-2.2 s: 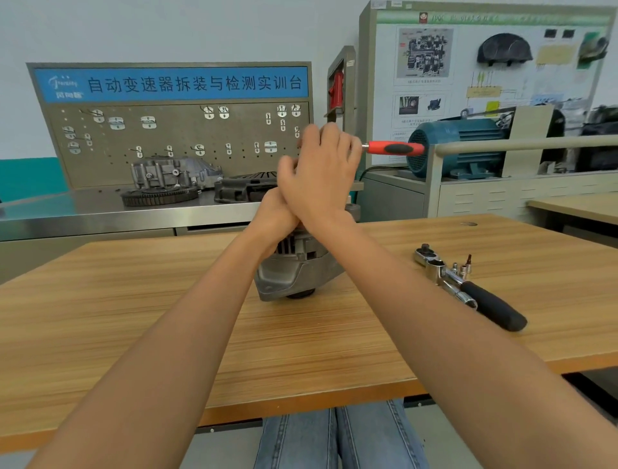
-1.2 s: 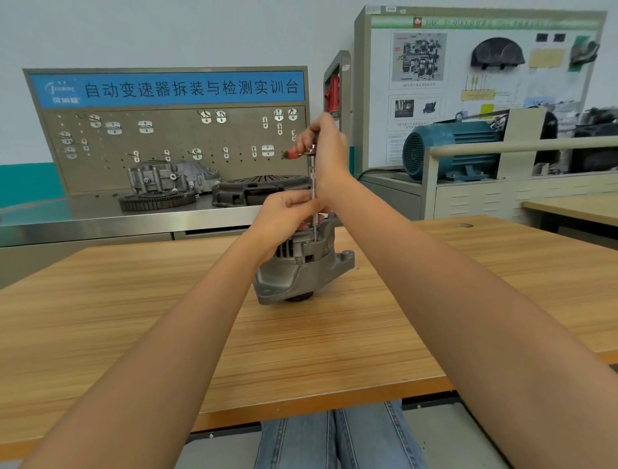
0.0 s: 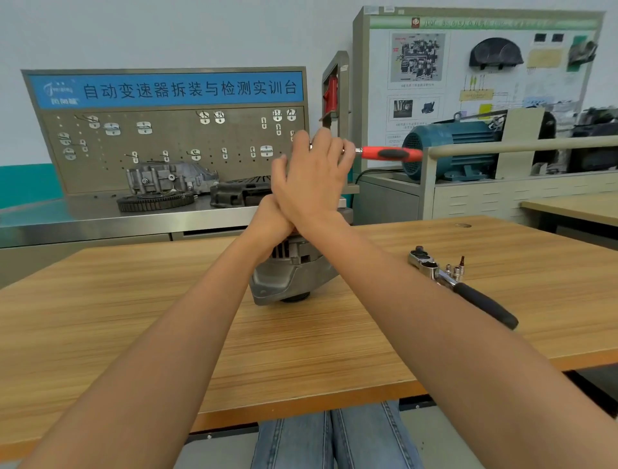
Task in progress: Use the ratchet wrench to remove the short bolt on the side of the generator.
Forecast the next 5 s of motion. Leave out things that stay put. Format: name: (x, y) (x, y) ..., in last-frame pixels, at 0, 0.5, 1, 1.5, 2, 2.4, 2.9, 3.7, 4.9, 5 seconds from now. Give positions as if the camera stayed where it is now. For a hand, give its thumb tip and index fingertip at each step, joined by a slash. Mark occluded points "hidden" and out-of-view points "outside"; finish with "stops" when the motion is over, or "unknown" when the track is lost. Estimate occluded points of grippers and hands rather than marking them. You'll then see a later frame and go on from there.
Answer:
red-handled ratchet wrench: (365, 152) (306, 150) (345, 150) (288, 148) (361, 153) (314, 156) (304, 150) (332, 149) (330, 217) (327, 220)
left hand: (303, 207)/(310, 203) (321, 194)/(327, 198) (305, 208)/(314, 208) (318, 196)/(325, 191) (297, 214)/(305, 217) (318, 198)/(321, 192) (307, 209)/(316, 206) (308, 208)/(316, 205) (319, 224)/(318, 219) (319, 222)/(319, 219)
right hand: (285, 155)/(298, 156) (318, 114)/(315, 142) (292, 146)/(292, 160) (310, 118)/(309, 146) (291, 155)/(297, 153) (315, 126)/(316, 141) (294, 138)/(290, 157) (289, 143)/(287, 157) (327, 195)/(323, 182) (323, 201)/(317, 188)

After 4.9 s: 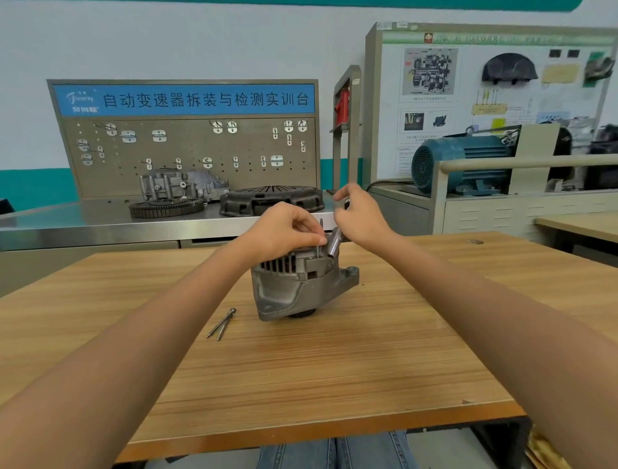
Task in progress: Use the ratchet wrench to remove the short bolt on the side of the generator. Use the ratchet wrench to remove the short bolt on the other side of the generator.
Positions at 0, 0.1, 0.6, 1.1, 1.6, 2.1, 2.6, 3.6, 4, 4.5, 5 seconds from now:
red-handled ratchet wrench: (339, 232) (335, 235) (353, 236) (356, 236) (360, 239) (361, 240) (361, 239) (361, 244) stops
slim steel bolt: (318, 250) (318, 250) (317, 250) (317, 251) (317, 250) (317, 249) (316, 249) (216, 257) (213, 290) (210, 332) (209, 333)
left hand: (327, 240)/(326, 235) (327, 238)/(327, 235) (329, 236)/(319, 237) (331, 237)/(316, 240) (326, 237)/(314, 245) (327, 232)/(311, 242) (333, 229)/(302, 243) (205, 242)/(207, 251) (208, 303)/(205, 304) (236, 319)/(220, 321) (224, 311)/(215, 316)
right hand: (336, 210)/(333, 196) (332, 216)/(326, 202) (331, 216)/(324, 208) (333, 216)/(326, 211) (335, 220)/(326, 210) (335, 221)/(326, 210) (334, 220)/(327, 208) (338, 221)/(330, 211) stops

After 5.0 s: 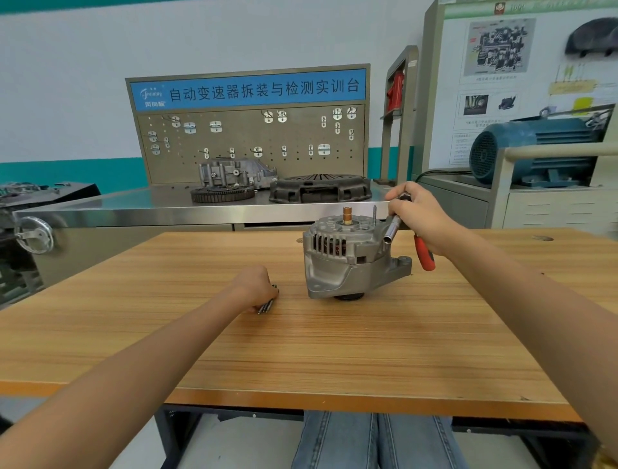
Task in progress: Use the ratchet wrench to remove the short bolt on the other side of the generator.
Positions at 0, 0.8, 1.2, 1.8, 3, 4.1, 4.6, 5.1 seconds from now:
red-handled ratchet wrench: (414, 233) (415, 233) (415, 234) (415, 235) (439, 262) (409, 187) (406, 186) (417, 178)
gray metal generator: (350, 257) (350, 257) (350, 257) (354, 257) (373, 259) (359, 265) stops
left hand: (276, 289)/(268, 293) (292, 294)/(271, 292) (286, 289)/(270, 282) (315, 223)/(318, 216) (398, 224)/(387, 224) (302, 211)/(315, 209) (316, 207)/(321, 210) (315, 211)/(319, 220)
right hand: (390, 207)/(385, 197) (390, 206)/(385, 196) (390, 207)/(386, 197) (394, 210)/(390, 197) (447, 206)/(447, 201) (360, 171)/(351, 166) (359, 168)/(350, 162) (360, 169)/(350, 156)

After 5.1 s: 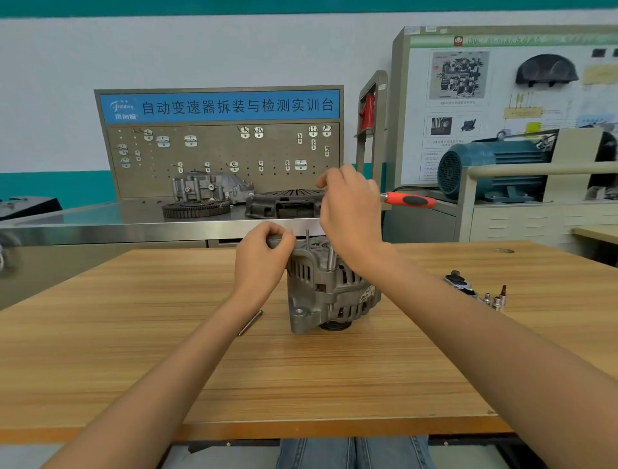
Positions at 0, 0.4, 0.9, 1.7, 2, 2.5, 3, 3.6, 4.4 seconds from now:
red-handled ratchet wrench: (385, 197) (376, 193) (371, 189) (355, 185) (325, 190) (382, 193) (331, 208) (351, 188) (329, 210)
left hand: (287, 229)/(291, 238) (303, 219)/(315, 212) (331, 250)/(329, 255) (341, 249)/(342, 251) (335, 250)/(335, 250) (318, 242)/(325, 229) (331, 251)/(335, 248) (318, 250)/(321, 255) (335, 247)/(340, 247)
right hand: (332, 188)/(322, 176) (317, 187)/(310, 185) (316, 178)/(310, 203) (324, 162)/(326, 194) (317, 167)/(315, 196) (301, 194)/(314, 196) (311, 174)/(315, 199) (311, 178)/(305, 198) (312, 179)/(312, 200)

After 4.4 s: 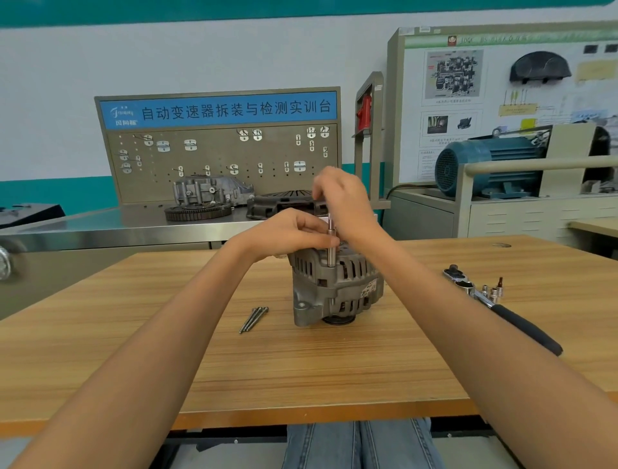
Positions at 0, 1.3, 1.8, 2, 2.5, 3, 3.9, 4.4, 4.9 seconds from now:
red-handled ratchet wrench: (331, 208) (306, 190) (378, 187) (371, 188) (324, 190) (376, 186) (386, 193) (349, 192) (364, 186)
left hand: (337, 243)/(342, 242) (337, 243)/(342, 243) (317, 239)/(326, 234) (325, 240)/(332, 234) (335, 241)/(339, 241) (326, 231)/(335, 222) (326, 230)/(338, 229) (349, 236)/(348, 246) (333, 235)/(345, 223)
right hand: (314, 179)/(315, 198) (332, 167)/(329, 183) (308, 199)/(318, 188) (313, 187)/(315, 191) (326, 184)/(323, 193) (314, 193)/(322, 188) (320, 195)/(328, 193) (340, 178)/(340, 192) (316, 183)/(316, 197)

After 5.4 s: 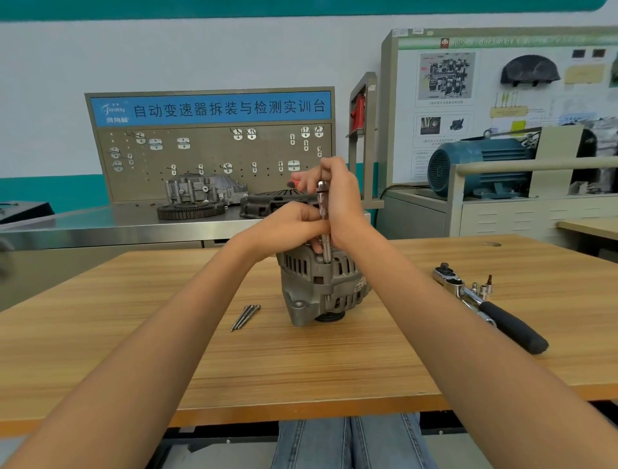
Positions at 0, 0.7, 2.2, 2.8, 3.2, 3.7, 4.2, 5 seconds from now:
red-handled ratchet wrench: (313, 187) (324, 194) (359, 182) (377, 186) (327, 189) (376, 184) (317, 203) (383, 188)
left hand: (332, 225)/(335, 241) (330, 233)/(336, 242) (319, 231)/(329, 234) (324, 223)/(329, 208) (330, 232)/(332, 238) (322, 226)/(334, 214) (317, 234)/(321, 237) (315, 230)/(326, 223)
right hand: (317, 167)/(307, 193) (319, 163)/(309, 194) (305, 171)/(310, 196) (301, 188)/(318, 186) (318, 164)/(318, 192) (312, 182)/(319, 188) (298, 167)/(302, 193) (302, 176)/(320, 187)

